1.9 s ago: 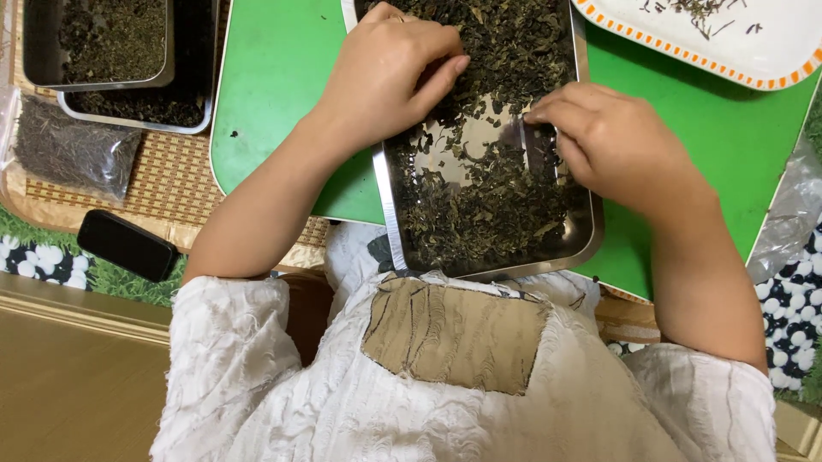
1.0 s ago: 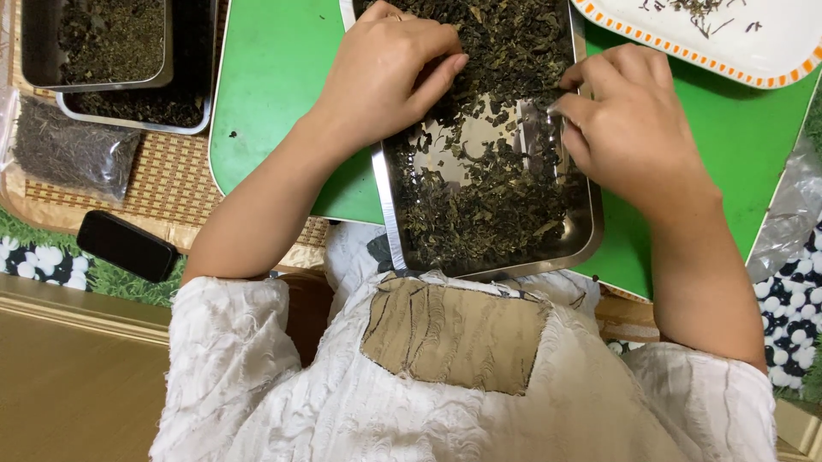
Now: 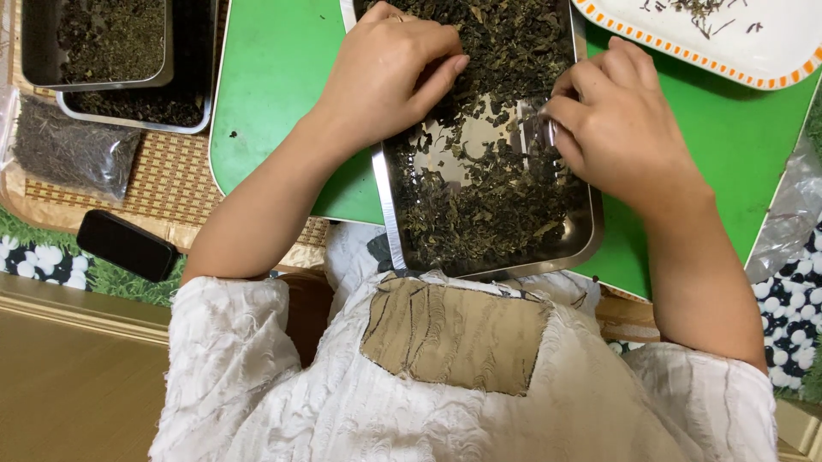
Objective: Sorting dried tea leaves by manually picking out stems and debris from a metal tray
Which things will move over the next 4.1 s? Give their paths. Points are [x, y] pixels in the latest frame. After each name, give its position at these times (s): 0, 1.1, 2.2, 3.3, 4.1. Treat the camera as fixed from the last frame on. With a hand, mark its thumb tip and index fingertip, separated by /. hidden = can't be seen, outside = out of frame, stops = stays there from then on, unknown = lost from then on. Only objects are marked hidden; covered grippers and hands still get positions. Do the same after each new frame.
right hand: [551, 131]/[558, 114] [560, 128]/[566, 126] [548, 131]/[555, 122] [711, 27]/[706, 9] [557, 119]/[534, 112]

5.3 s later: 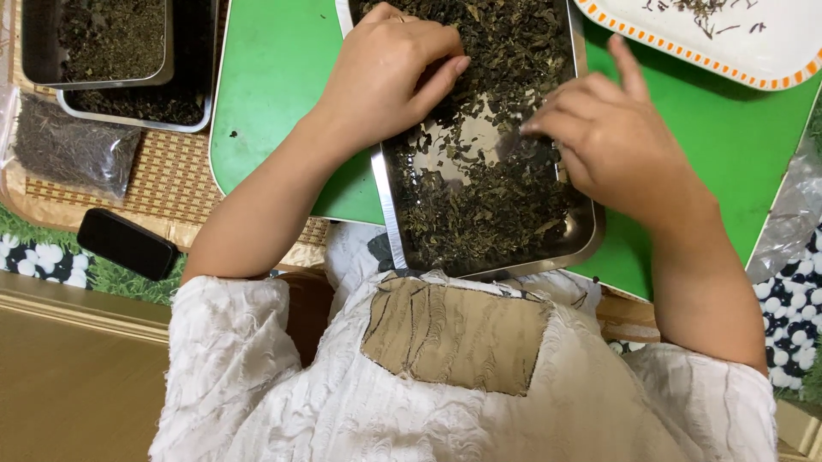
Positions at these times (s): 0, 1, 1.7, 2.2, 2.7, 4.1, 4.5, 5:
right hand: [563, 139]/[529, 125] [567, 127]/[529, 84] [534, 118]/[535, 107] [534, 108]/[540, 100] [532, 107]/[535, 102] outside [527, 138]/[502, 97] [549, 148]/[518, 129]

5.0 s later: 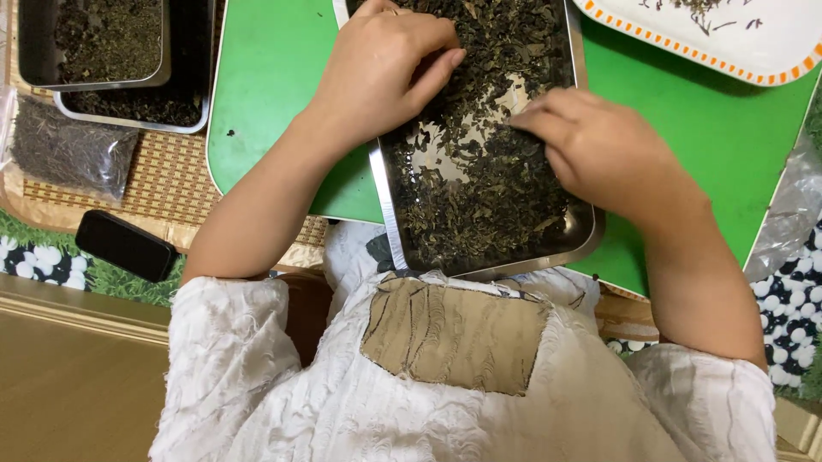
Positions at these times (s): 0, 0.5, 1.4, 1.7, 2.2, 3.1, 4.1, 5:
right hand: [550, 143]/[519, 124] [541, 149]/[533, 143] [531, 133]/[507, 98] [513, 130]/[510, 113] [501, 86]/[513, 95] [512, 101]/[514, 108] [648, 20]/outside [572, 100]/[520, 86]

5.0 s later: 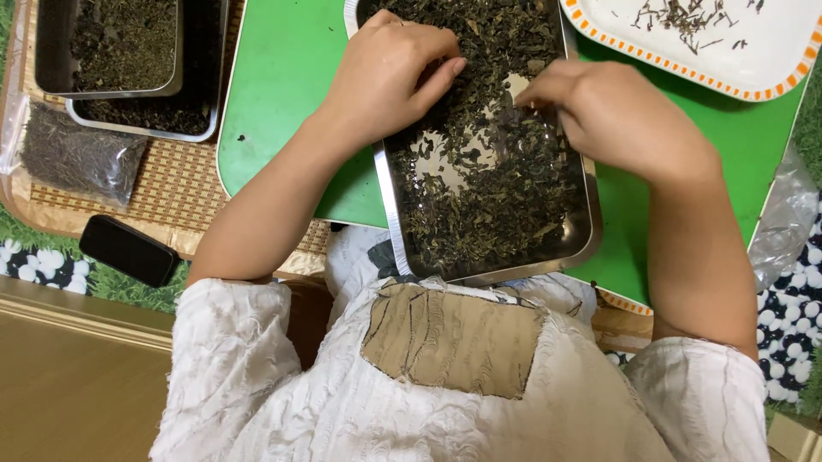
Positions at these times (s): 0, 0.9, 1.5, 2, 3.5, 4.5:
left hand: [459, 62]/[440, 70] [471, 108]/[470, 94] [472, 126]/[475, 104] [474, 143]/[485, 116] [472, 131]/[469, 115] [472, 130]/[464, 117]
right hand: [571, 112]/[521, 99] [537, 115]/[492, 88] [549, 115]/[517, 112] [507, 117]/[516, 110] unknown

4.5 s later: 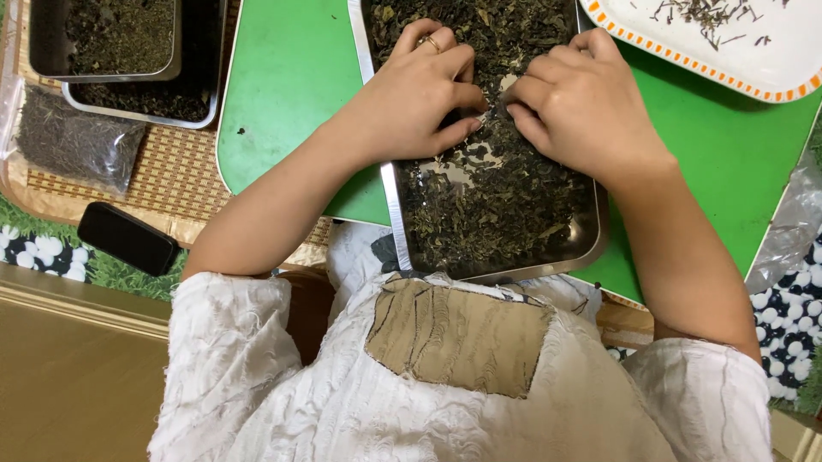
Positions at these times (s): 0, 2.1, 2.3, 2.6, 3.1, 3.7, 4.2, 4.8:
left hand: [482, 123]/[473, 109] [480, 93]/[472, 88] [482, 89]/[476, 83] [483, 89]/[475, 83] [479, 88]/[471, 85] [477, 92]/[469, 92] [483, 82]/[472, 83] [490, 87]/[484, 87]

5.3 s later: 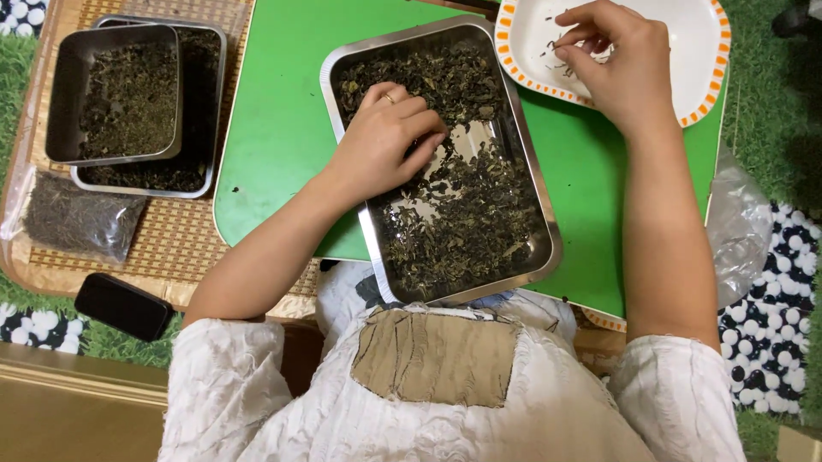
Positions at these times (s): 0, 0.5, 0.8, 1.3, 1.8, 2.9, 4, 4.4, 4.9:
small dried tea stem: [561, 46] [460, 126] hidden hidden hidden hidden hidden hidden hidden
left hand: [441, 134]/[440, 134] [453, 135]/[448, 111] [444, 124]/[443, 119] [416, 123]/[423, 112] [413, 113]/[422, 107] [441, 144]/[445, 137] [442, 133]/[439, 127] [433, 127]/[435, 129] [435, 133]/[435, 134]
right hand: [565, 52]/[558, 26] [464, 131]/[460, 113] [497, 99]/[492, 92] [570, 75]/[564, 59] [494, 145]/[481, 145] [460, 132]/[468, 132] [647, 28]/[665, 48] [505, 114]/[491, 92] [514, 117]/[495, 106]

